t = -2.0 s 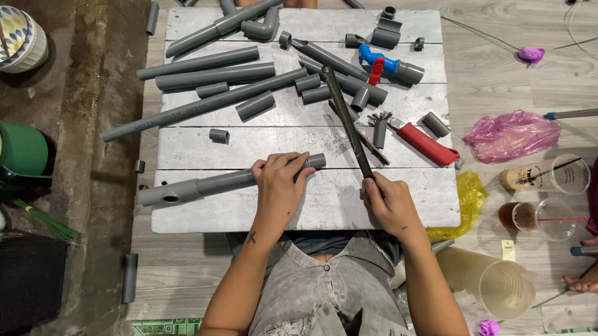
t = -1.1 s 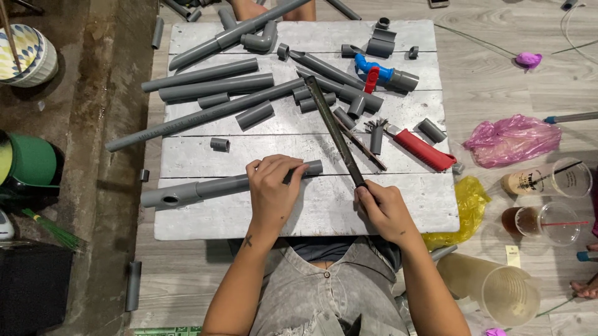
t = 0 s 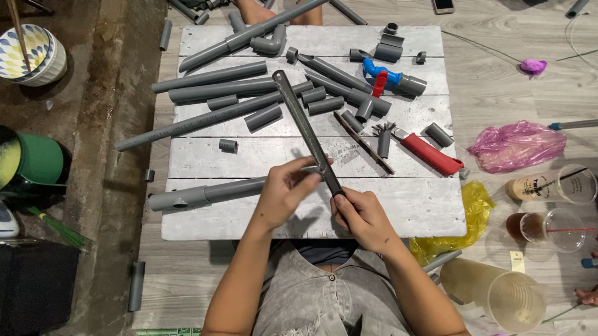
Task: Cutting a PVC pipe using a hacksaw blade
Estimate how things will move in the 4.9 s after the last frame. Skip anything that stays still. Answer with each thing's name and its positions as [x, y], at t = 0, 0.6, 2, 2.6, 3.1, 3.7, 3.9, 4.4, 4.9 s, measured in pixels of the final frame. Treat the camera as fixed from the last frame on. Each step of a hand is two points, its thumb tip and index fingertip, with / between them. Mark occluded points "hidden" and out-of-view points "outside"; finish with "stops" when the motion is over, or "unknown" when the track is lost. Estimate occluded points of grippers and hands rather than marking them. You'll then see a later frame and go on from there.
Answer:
dark hacksaw blade: [309, 133] [302, 135] [302, 186] [322, 204] [329, 210] [341, 197] [338, 196] [336, 189] [340, 188]
left hand: [316, 175]/[322, 167] [328, 177]/[326, 178] [297, 173]/[298, 172] [284, 172]/[290, 173] [278, 169]/[282, 167] [240, 158]/[237, 154] [204, 157]/[202, 155] [120, 159]/[108, 170] [122, 159]/[139, 160]
right hand: [339, 195]/[335, 219] [333, 199]/[328, 220] [341, 222]/[346, 244] [358, 238]/[370, 250] [365, 243]/[379, 253] [371, 236]/[376, 252] [368, 236]/[375, 252] [365, 230]/[372, 247] [367, 230]/[373, 247]

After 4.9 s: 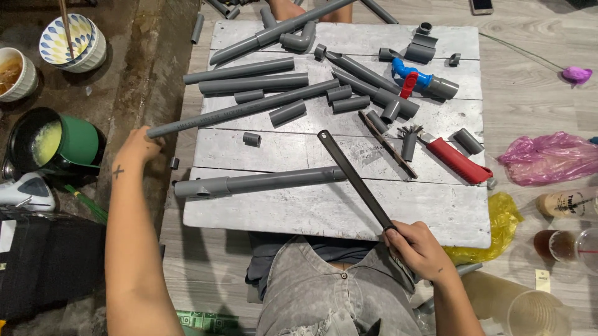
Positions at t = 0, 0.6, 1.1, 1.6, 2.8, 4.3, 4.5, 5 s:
dark hacksaw blade: [362, 187] [362, 185] [363, 183] [365, 182] [369, 158] [337, 155] stops
left hand: [152, 145]/[166, 146] [156, 146]/[158, 143] [156, 148]/[169, 128] [163, 150]/[171, 147] [325, 186]/[325, 171] [334, 170]/[329, 158] stops
right hand: [388, 232]/[392, 249] [389, 231]/[393, 248] [391, 228]/[398, 249] [391, 228]/[397, 250] [385, 210]/[387, 222] [356, 205]/[364, 216] [355, 202]/[363, 215] [350, 207]/[357, 213]

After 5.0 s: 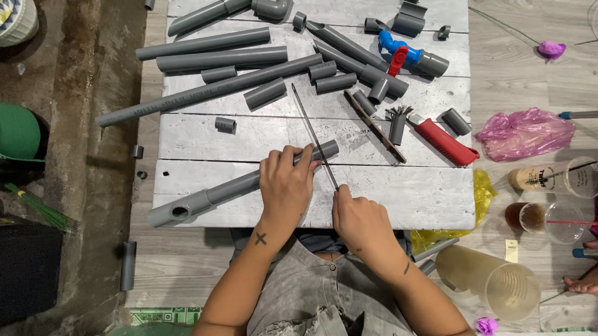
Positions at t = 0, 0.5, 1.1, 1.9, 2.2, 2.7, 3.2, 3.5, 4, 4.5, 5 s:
dark hacksaw blade: [318, 143] [318, 142] [330, 168] [320, 146] [317, 143] [316, 144] [325, 159] [314, 139] [317, 141] [329, 160] [350, 182]
right hand: [335, 199]/[343, 205] [334, 197]/[343, 205] [350, 224]/[361, 226] [341, 200]/[351, 207] [337, 197]/[346, 205] [337, 199]/[347, 206] [350, 215]/[357, 216] [340, 195]/[346, 198] [341, 195]/[347, 196] [349, 207]/[360, 209] [381, 239]/[390, 240]

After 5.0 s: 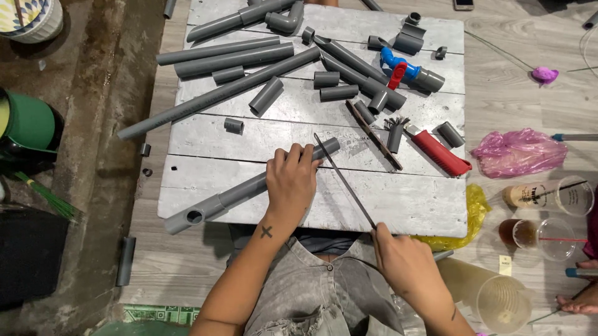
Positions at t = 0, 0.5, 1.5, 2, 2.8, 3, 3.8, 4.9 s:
dark hacksaw blade: [349, 186] [344, 179] [345, 180] [348, 183] [345, 179] [346, 179] [330, 148] [358, 192]
right hand: [376, 241]/[385, 242] [371, 232]/[381, 235] [377, 234]/[387, 236] [381, 239]/[384, 238] [371, 236]/[380, 237] [372, 235]/[380, 236] [355, 203]/[356, 195] [379, 245]/[391, 245]

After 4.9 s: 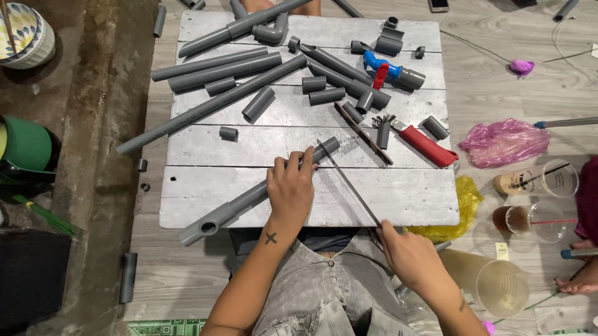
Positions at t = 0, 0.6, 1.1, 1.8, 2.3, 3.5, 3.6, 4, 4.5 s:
dark hacksaw blade: [354, 189] [351, 194] [350, 191] [353, 188] [352, 189] [343, 176] [349, 184] [343, 176] [349, 187]
gray PVC pipe with a side hole: [260, 191] [257, 200] [255, 203] [257, 200] [259, 199] stops
left hand: [311, 163]/[310, 149] [307, 166]/[306, 151] [306, 168]/[306, 153] [310, 169]/[307, 154] [310, 170]/[307, 155] [315, 170]/[313, 155] [315, 170]/[313, 155] [314, 171]/[313, 155] [307, 170]/[324, 152]
right hand: [378, 237]/[389, 236] [374, 231]/[388, 240] [375, 230]/[389, 239] [379, 225]/[389, 236] [378, 228]/[386, 238] [376, 229]/[375, 231] [381, 235]/[383, 240] [371, 226]/[374, 218] [391, 246]/[396, 222]

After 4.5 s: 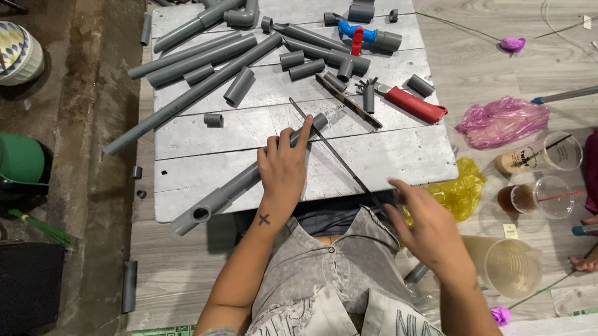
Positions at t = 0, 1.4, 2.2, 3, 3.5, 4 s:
dark hacksaw blade: [338, 157] [338, 157] [338, 157] [329, 142] [336, 150] [319, 133]
left hand: [294, 143]/[308, 119] [286, 150]/[307, 116] [287, 149]/[307, 115] [303, 143]/[299, 125] stops
right hand: [388, 209]/[390, 182] [348, 271]/[351, 259] [373, 277]/[370, 279] [376, 197]/[361, 169] [388, 211]/[366, 177] [362, 194]/[347, 170]

